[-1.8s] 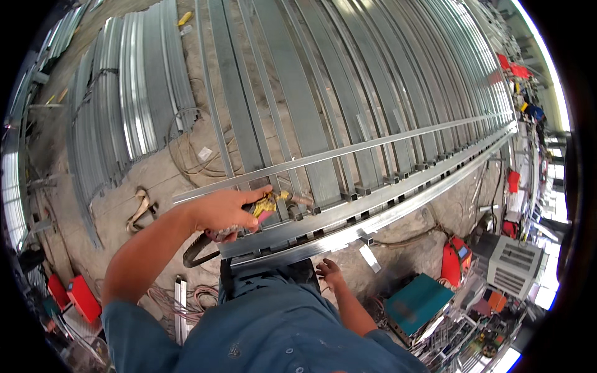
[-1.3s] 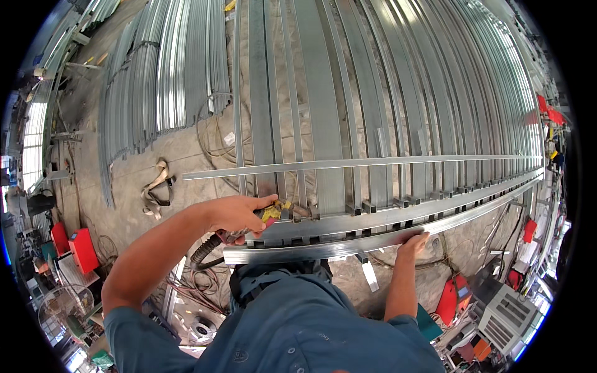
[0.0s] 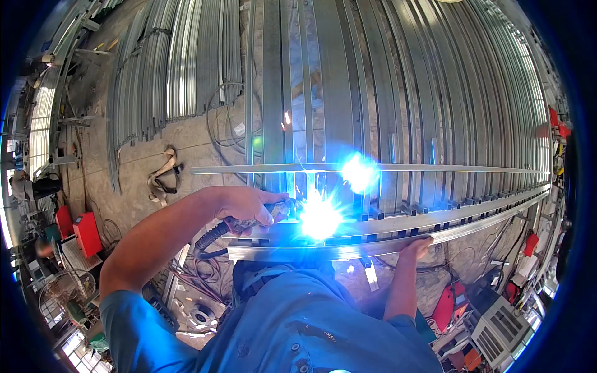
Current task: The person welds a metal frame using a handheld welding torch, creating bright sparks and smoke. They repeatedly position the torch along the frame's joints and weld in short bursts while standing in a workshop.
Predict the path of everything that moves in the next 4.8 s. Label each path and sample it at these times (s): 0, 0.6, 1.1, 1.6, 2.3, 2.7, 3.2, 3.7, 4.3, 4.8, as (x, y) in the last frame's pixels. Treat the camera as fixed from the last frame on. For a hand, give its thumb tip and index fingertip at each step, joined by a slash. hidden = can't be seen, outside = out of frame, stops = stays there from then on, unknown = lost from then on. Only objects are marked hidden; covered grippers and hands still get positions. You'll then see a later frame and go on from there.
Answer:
welding torch with yellow tape: (277, 211) (278, 209) (278, 212) (277, 214) (316, 208) (319, 206) (319, 210) (337, 201) (345, 192) (344, 198)
left hand: (268, 226)/(281, 197) (267, 227)/(279, 193) (266, 229)/(283, 196) (266, 230)/(285, 198) (304, 225)/(320, 195) (310, 222)/(325, 195) (309, 227)/(328, 196) (324, 219)/(345, 182) (333, 202)/(352, 182) (333, 210)/(349, 188)

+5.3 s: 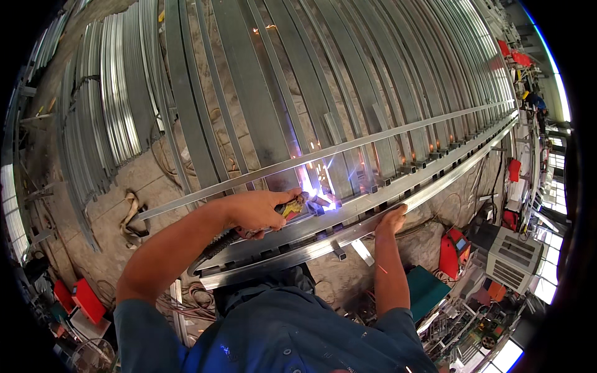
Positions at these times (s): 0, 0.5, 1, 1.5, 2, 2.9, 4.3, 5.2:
welding torch with yellow tape: (290, 207) (269, 226) (317, 226) (324, 198) (327, 200) (325, 197) (342, 181) (381, 153)
left hand: (282, 226)/(295, 190) (255, 256)/(264, 206) (312, 261)/(308, 209) (320, 216)/(322, 184) (321, 216)/(327, 186) (320, 212)/(329, 181) (339, 194)/(345, 169) (374, 175)/(375, 135)
right hand: (406, 203)/(395, 206) (401, 203)/(395, 209) (415, 194)/(406, 200) stops

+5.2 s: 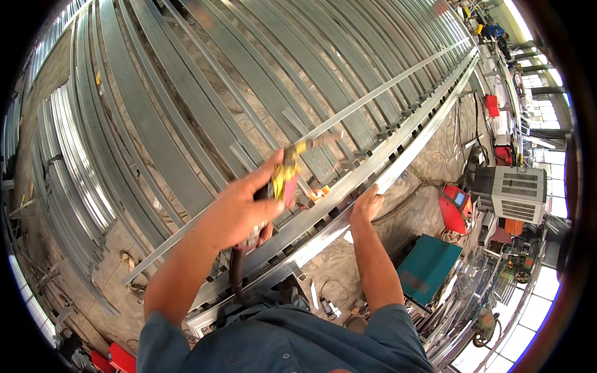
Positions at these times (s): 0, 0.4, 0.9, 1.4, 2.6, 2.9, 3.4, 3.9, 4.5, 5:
welding torch with yellow tape: (284, 176) (294, 181) (307, 183) (309, 184) (318, 139) (317, 149) (319, 154) (317, 160) (319, 161) (320, 166)
left hand: (278, 207)/(276, 155) (289, 202)/(293, 163) (303, 202)/(304, 171) (306, 201)/(308, 171) (311, 154)/(320, 126) (312, 161)/(321, 139) (314, 167)/(323, 143) (315, 172)/(320, 148) (315, 175)/(321, 149) (319, 180)/(322, 153)

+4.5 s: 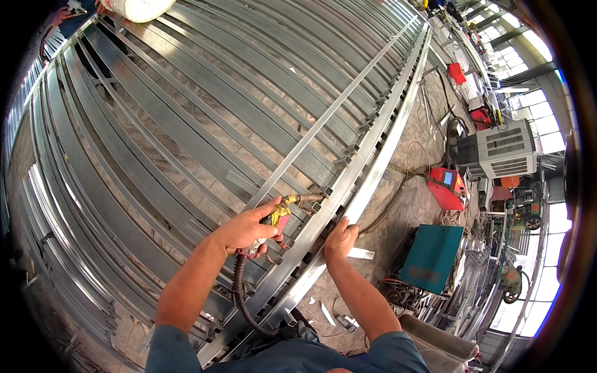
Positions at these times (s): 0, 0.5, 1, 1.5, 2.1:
welding torch with yellow tape: (277, 214) (280, 219) (277, 218) (302, 175) (309, 186)
left hand: (275, 232)/(278, 200) (281, 235)/(280, 203) (277, 239)/(273, 201) (306, 192)/(296, 157) (313, 200)/(306, 173)

